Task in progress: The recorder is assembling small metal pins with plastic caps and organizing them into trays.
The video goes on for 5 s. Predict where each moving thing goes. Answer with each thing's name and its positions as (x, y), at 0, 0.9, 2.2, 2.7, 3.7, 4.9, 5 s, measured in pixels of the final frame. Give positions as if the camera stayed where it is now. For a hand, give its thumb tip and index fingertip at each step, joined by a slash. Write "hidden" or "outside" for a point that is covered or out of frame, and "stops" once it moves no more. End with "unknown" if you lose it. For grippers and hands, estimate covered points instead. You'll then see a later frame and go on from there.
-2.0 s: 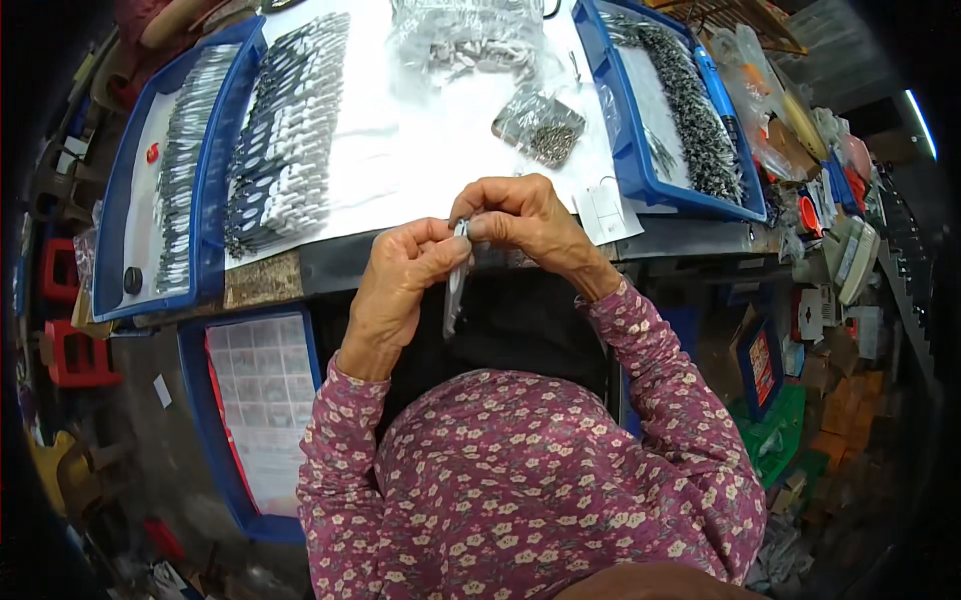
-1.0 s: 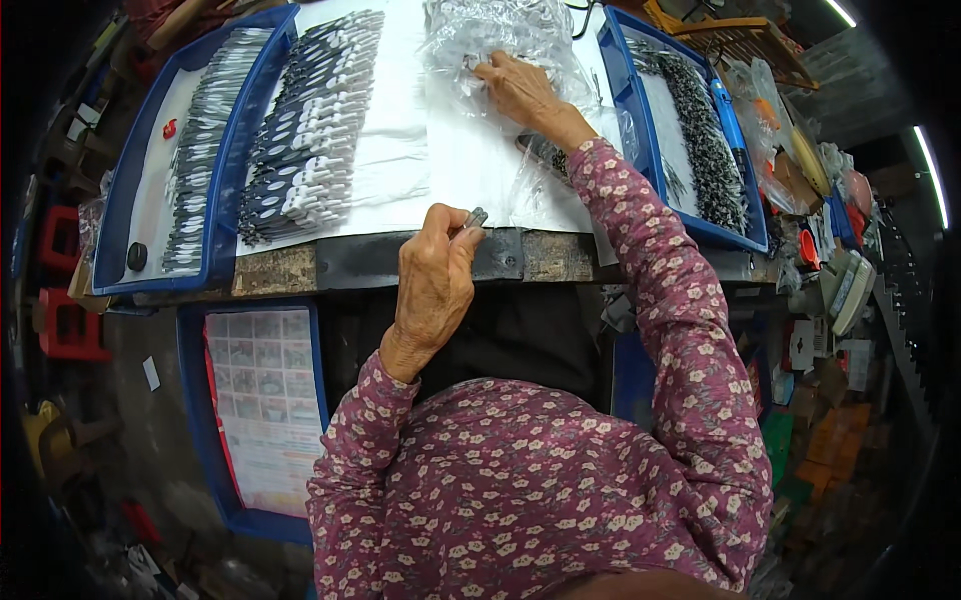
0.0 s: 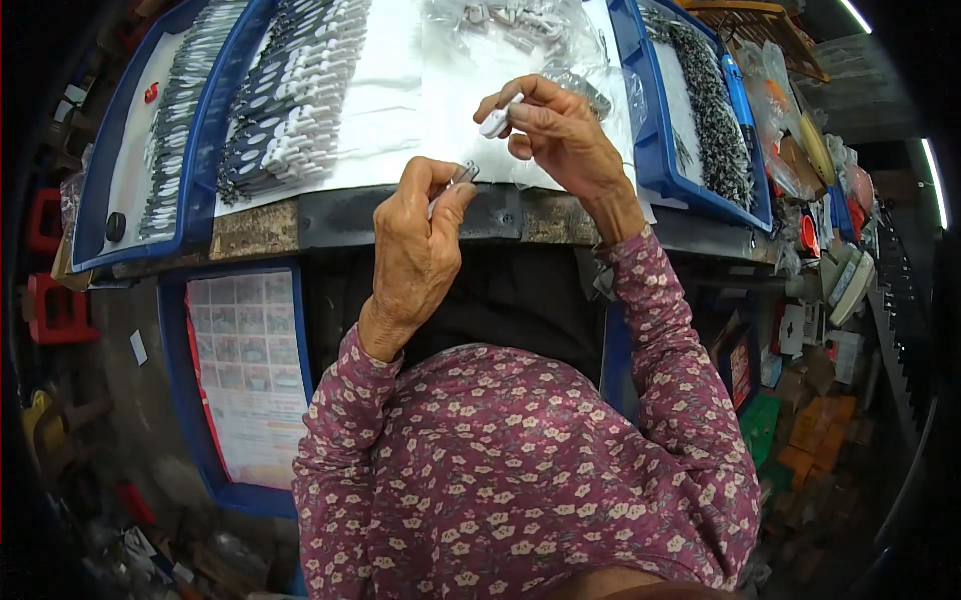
pair of metal compass legs: (458, 180) (463, 206) (479, 382) hidden hidden (468, 287) (468, 286)
white plastic cap: (499, 117) (501, 178) (492, 378) (498, 375) (502, 364) (499, 275) (502, 270)
left hand: (464, 185)/(454, 185) (467, 210)/(460, 209) (483, 388)/(481, 371) (485, 384)/(482, 376) (486, 371)/(487, 367) (492, 287)/(487, 280) (493, 280)/(490, 274)
right hand: (520, 106)/(502, 101) (524, 171)/(511, 156) (498, 393)/(496, 372) (500, 388)/(499, 372) (506, 374)/(502, 358) (568, 118)/(571, 118) (573, 118)/(578, 118)

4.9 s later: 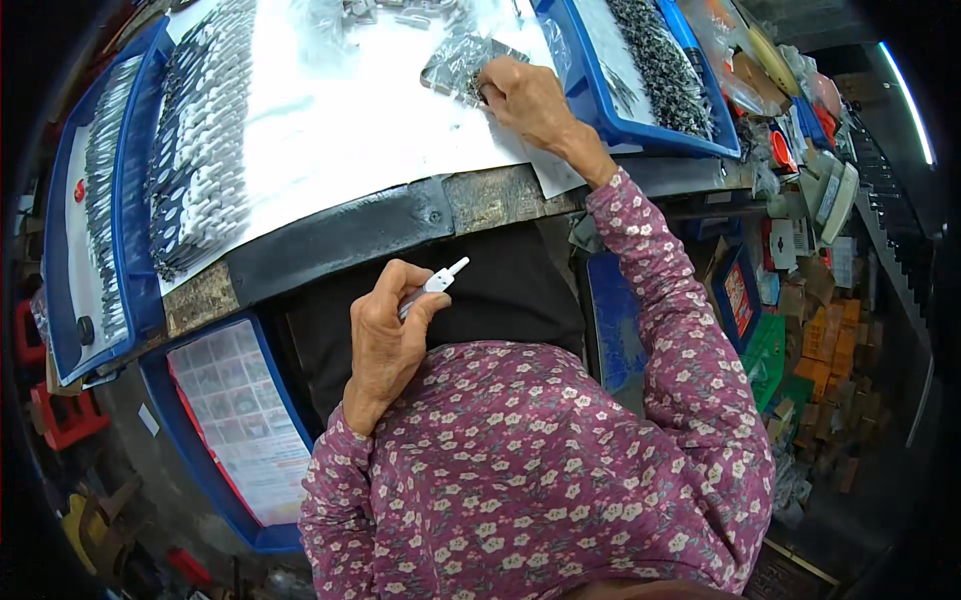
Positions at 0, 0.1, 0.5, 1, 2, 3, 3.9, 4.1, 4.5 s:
pair of metal compass legs: (413, 298) (412, 298) (418, 220) (418, 211) (419, 195) (419, 219) (416, 213) stops
white plastic cap: (443, 277) (444, 272) (427, 196) (416, 177) (431, 173) (432, 185) (427, 195) (425, 197) (420, 192)
left hand: (438, 291)/(431, 286) (436, 285)/(431, 279) (417, 214)/(418, 211) (410, 191)/(406, 188) (418, 198)/(414, 186) (428, 187)/(425, 198) (420, 208)/(413, 214) stops
right hand: (487, 85)/(491, 84) (493, 84)/(498, 83) (489, 110)/(488, 108) (437, 180)/(439, 155) (436, 186)/(435, 140) (442, 168)/(429, 172) (500, 88)/(498, 80) (485, 85)/(486, 77) (490, 81)/(490, 80)

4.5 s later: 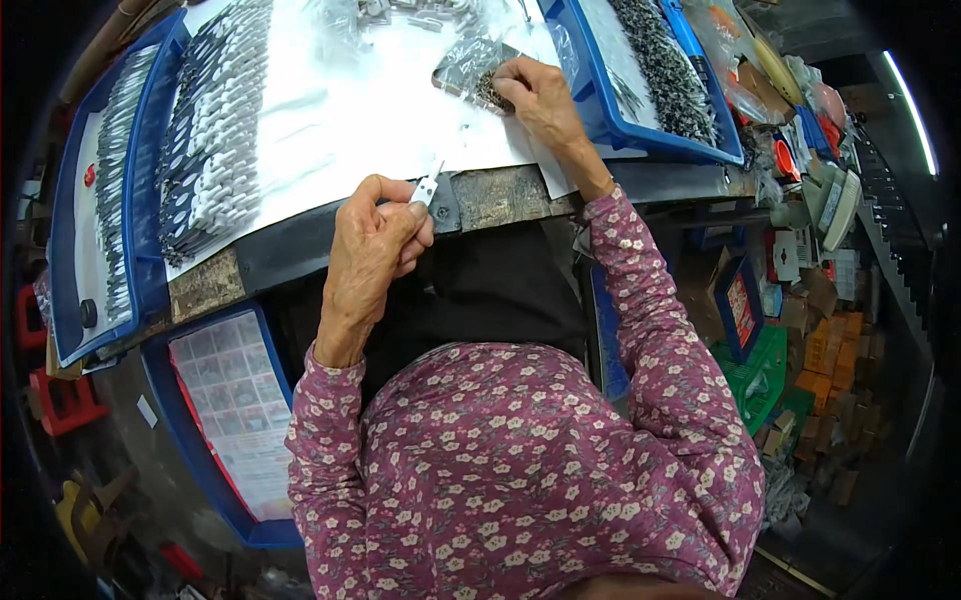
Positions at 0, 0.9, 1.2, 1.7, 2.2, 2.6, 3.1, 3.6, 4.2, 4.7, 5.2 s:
pair of metal compass legs: (416, 204) (408, 197) (413, 193) (421, 203) hidden hidden hidden (181, 203) (170, 191) stops
white plastic cap: (426, 186) (424, 180) (427, 179) (437, 186) (440, 179) (440, 190) (350, 166) (250, 148) hidden hidden (189, 173)
left hand: (419, 203)/(417, 203) (417, 192)/(410, 186) (423, 197)/(411, 187) (431, 199)/(423, 187) (435, 187)/(432, 198) (428, 188)/(426, 200) (361, 187)/(358, 174) (203, 241)/(178, 217) (167, 314)/(159, 295) (168, 323)/(167, 309) (97, 335)/(99, 318)
right hand: (497, 83)/(497, 82) (445, 175)/(432, 154) (445, 175)/(431, 153) (452, 179)/(453, 148) (447, 168)/(437, 169) (444, 168)/(435, 172) (391, 179)/(350, 168) (267, 142)/(260, 134) (218, 148)/(216, 135) (219, 147)/(210, 142) (228, 135)/(213, 137)

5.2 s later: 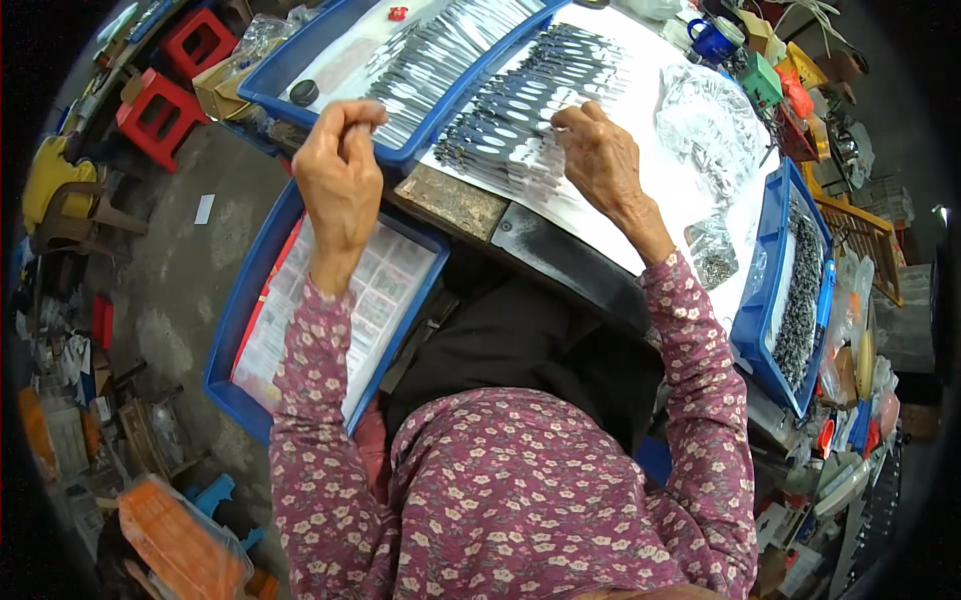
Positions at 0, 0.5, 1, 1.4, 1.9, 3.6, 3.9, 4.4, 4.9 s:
pointed metal compass leg: hidden hidden hidden hidden hidden (592, 163) (661, 300) (647, 290) (632, 312)
metal compass leg with dark tip: hidden hidden hidden hidden hidden (820, 274) (691, 258) (664, 287) (654, 299)
left hand: (360, 120)/(378, 113) (377, 105)/(391, 99) (387, 114)/(387, 105) (351, 111)/(368, 95) (348, 109)/(359, 96) (560, 154)/(592, 151) (636, 283)/(664, 284) (648, 307)/(661, 265) (651, 291)/(645, 284)
right hand: (571, 136)/(560, 125) (588, 143)/(585, 136) (645, 207)/(645, 201) (703, 294)/(710, 286) (775, 298)/(775, 295) (796, 294)/(795, 297) (674, 308)/(677, 304) (643, 325)/(639, 322) (638, 329)/(642, 311)

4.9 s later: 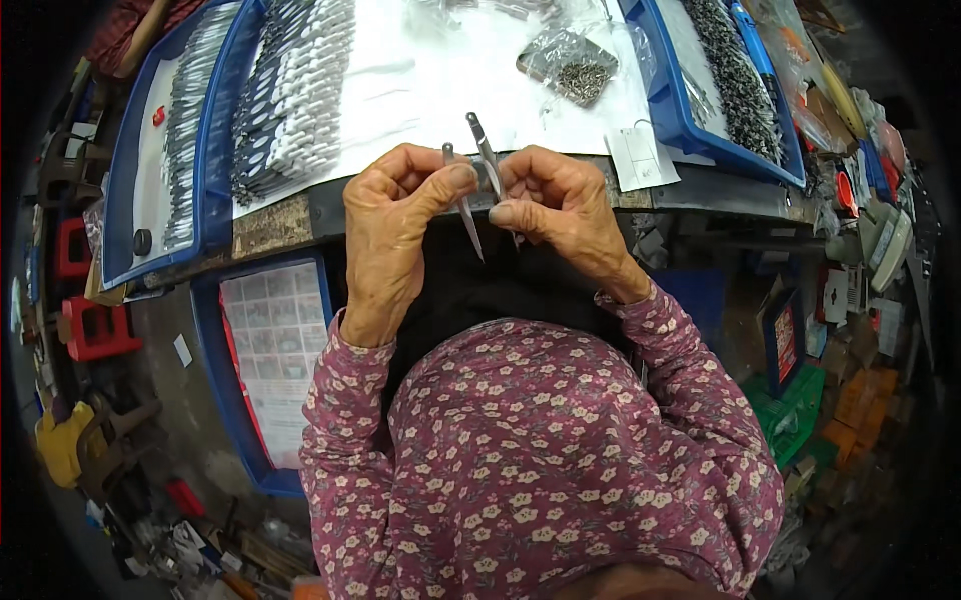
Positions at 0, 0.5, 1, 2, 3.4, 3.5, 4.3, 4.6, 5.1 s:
pointed metal compass leg: (464, 207) (475, 211) (479, 213) (475, 224) (483, 140) (480, 141) (471, 149) (477, 157) (478, 171)
metal compass leg with dark tip: (491, 169) (487, 204) (486, 212) (484, 223) (490, 142) (487, 143) (477, 152) (482, 160) (484, 175)
white plastic cap: hidden hidden hidden hidden hidden hidden (517, 109) (514, 134) (515, 153)
left hand: (466, 170)/(460, 165) (477, 168)/(468, 177) (476, 173)/(467, 179) (475, 172)/(467, 185) (484, 151)/(473, 151) (482, 153)/(471, 152) (472, 161)/(459, 155) (478, 170)/(466, 163) (480, 183)/(469, 177)
right hand: (490, 216)/(491, 190) (478, 240)/(477, 143) (479, 234)/(476, 149) (488, 205)/(476, 153) (518, 3)/outside (517, 7)/outside (521, 114)/(512, 104) (524, 137)/(511, 124) (527, 153)/(517, 141)

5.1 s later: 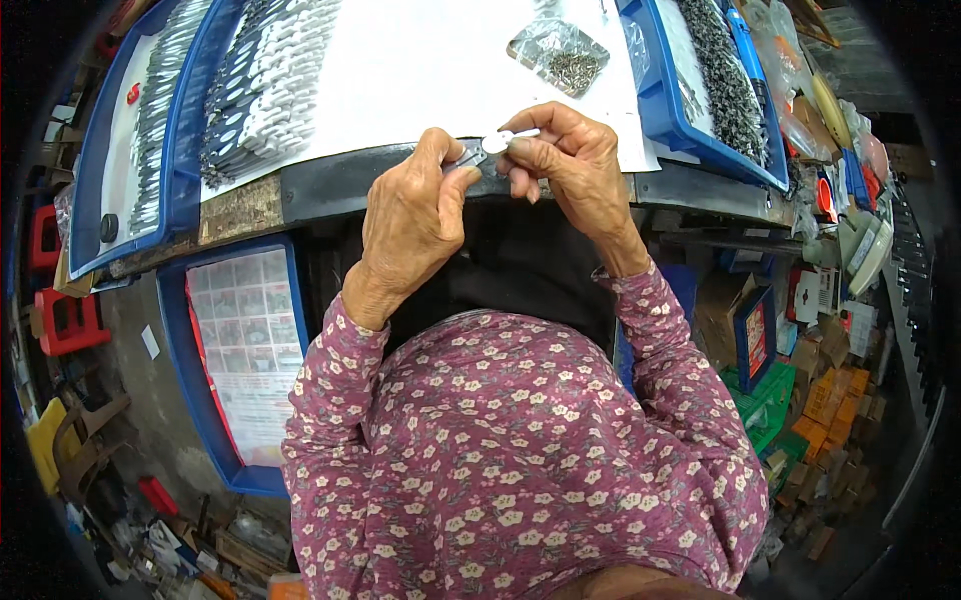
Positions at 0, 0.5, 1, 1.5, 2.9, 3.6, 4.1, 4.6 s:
pointed metal compass leg: (463, 157) (460, 222) (484, 332) hidden (481, 271) (463, 254) (485, 200) (487, 164)
metal compass leg with dark tip: (468, 162) (464, 224) hidden hidden (483, 275) (465, 259) hidden hidden
white plastic cap: (502, 141) (488, 213) (502, 328) (503, 346) (507, 264) (502, 238) (507, 178) (501, 147)
left hand: (464, 171)/(452, 164) (466, 228)/(454, 219) (490, 340)/(481, 324) (492, 355)/(487, 341) (490, 274)/(489, 267) (491, 252)/(486, 245) (496, 197)/(493, 190) (497, 164)/(491, 159)
right hand: (515, 142)/(504, 129) (503, 213)/(490, 203) (510, 338)/(506, 320) (508, 357)/(506, 339) (594, 83)/(590, 77) (573, 73)/(576, 71) (577, 69)/(576, 76) (561, 97)/(554, 95)

